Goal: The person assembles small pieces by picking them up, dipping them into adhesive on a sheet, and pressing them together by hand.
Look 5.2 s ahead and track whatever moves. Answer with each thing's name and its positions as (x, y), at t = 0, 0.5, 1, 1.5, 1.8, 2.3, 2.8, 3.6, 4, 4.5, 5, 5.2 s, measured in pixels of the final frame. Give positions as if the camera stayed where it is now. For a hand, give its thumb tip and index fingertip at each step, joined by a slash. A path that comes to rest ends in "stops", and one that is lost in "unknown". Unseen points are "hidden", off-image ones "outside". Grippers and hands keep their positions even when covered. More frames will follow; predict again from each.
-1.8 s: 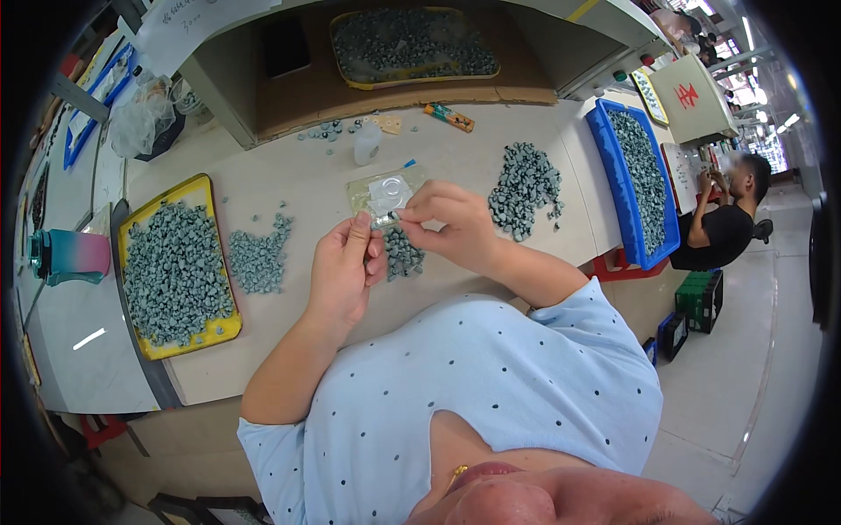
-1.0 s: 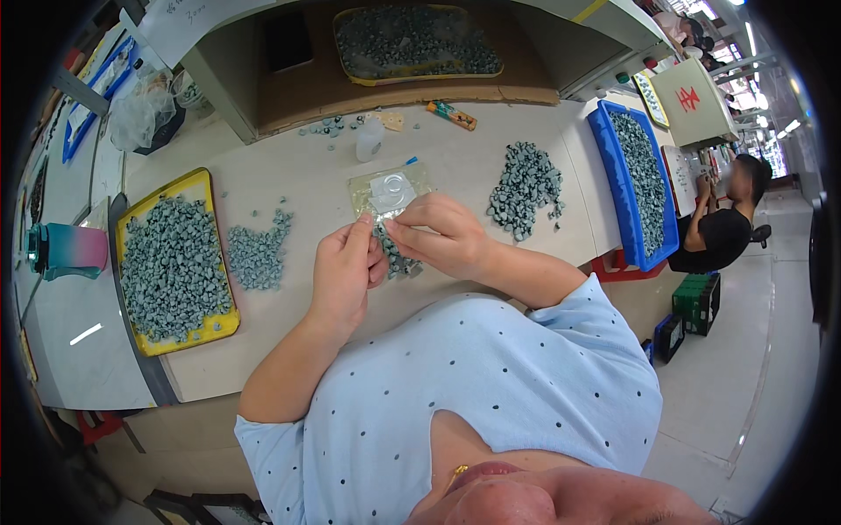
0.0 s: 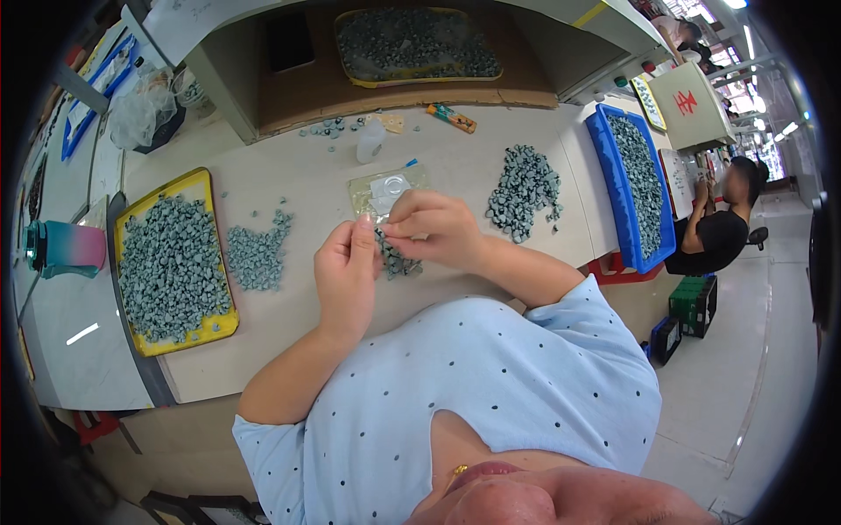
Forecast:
small grey-green piece with dark centre: hidden hidden hidden (376, 236) (387, 231) (413, 178) (410, 185) (407, 187) (405, 200) (394, 220) stops
left hand: (361, 217)/(374, 248) (391, 232)/(389, 242) (350, 232)/(337, 207) (364, 231)/(384, 256) (378, 247)/(384, 248) (374, 222)/(378, 218) (370, 215)/(371, 208) (367, 210)/(376, 221) (370, 214)/(381, 224) (379, 220)/(389, 238) stops
right hand: (392, 240)/(393, 232) (505, 188)/(500, 185) (483, 186)/(473, 180) (394, 248)/(385, 234) (403, 243)/(396, 230) (430, 195)/(425, 179) (433, 203)/(420, 186) (430, 206)/(416, 188) (417, 211)/(417, 202) (410, 237)/(411, 224) (405, 242)/(411, 231) (405, 233)/(416, 228)

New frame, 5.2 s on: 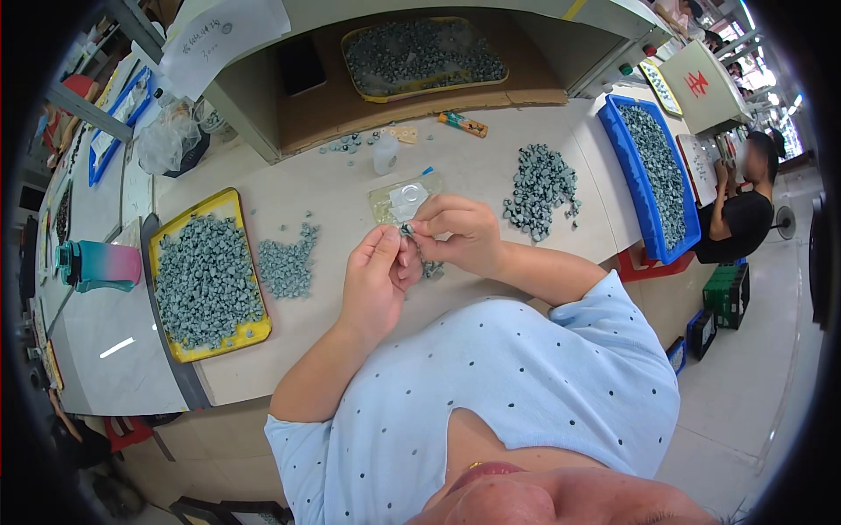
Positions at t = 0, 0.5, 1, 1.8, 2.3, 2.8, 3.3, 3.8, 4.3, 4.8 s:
left hand: (392, 228)/(402, 245) (396, 235)/(406, 247) (416, 263)/(406, 278) (445, 358)/(438, 353) (130, 215)/(125, 185) (131, 168)/(126, 150) (286, 407)/(288, 393) (312, 427)/(318, 416) (317, 391)/(306, 388) (326, 356)/(305, 348)
right hand: (415, 236)/(423, 231) (419, 255)/(419, 240) (537, 237)/(513, 228) (732, 459)/(720, 469) (744, 470)/(733, 478) unknown

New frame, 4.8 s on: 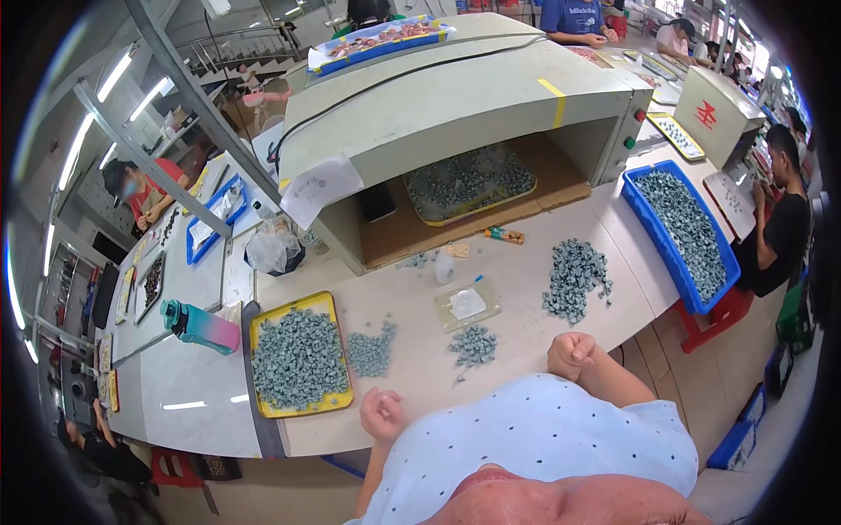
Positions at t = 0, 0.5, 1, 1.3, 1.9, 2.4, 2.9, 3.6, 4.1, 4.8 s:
left hand: (388, 398)/(375, 389) (372, 393)/(362, 388) (365, 395)/(354, 390) (362, 394)/(352, 389) (362, 391)/(354, 385) (361, 391)/(357, 384) (361, 391)/(358, 385) (362, 391)/(361, 385) (361, 393)/(363, 389) (364, 394)/(368, 391)
right hand: (578, 355)/(595, 360) (559, 356)/(579, 360) (551, 360)/(572, 364) (550, 360)/(571, 365) (546, 357)/(567, 365) (545, 357)/(566, 365) (545, 356)/(567, 365) (541, 356)/(563, 364) stops

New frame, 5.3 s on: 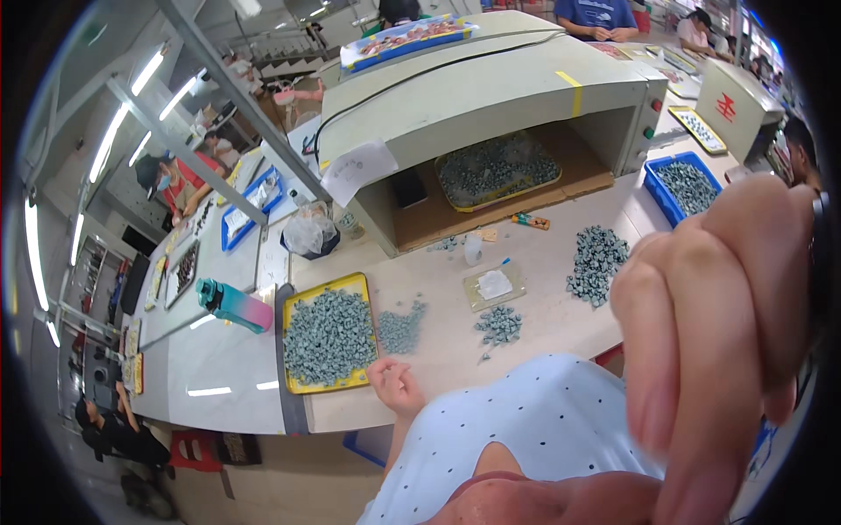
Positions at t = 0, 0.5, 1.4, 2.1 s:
left hand: (398, 374)/(403, 371) (422, 380)/(428, 378) (425, 381)/(431, 380) (429, 415)/(426, 408)

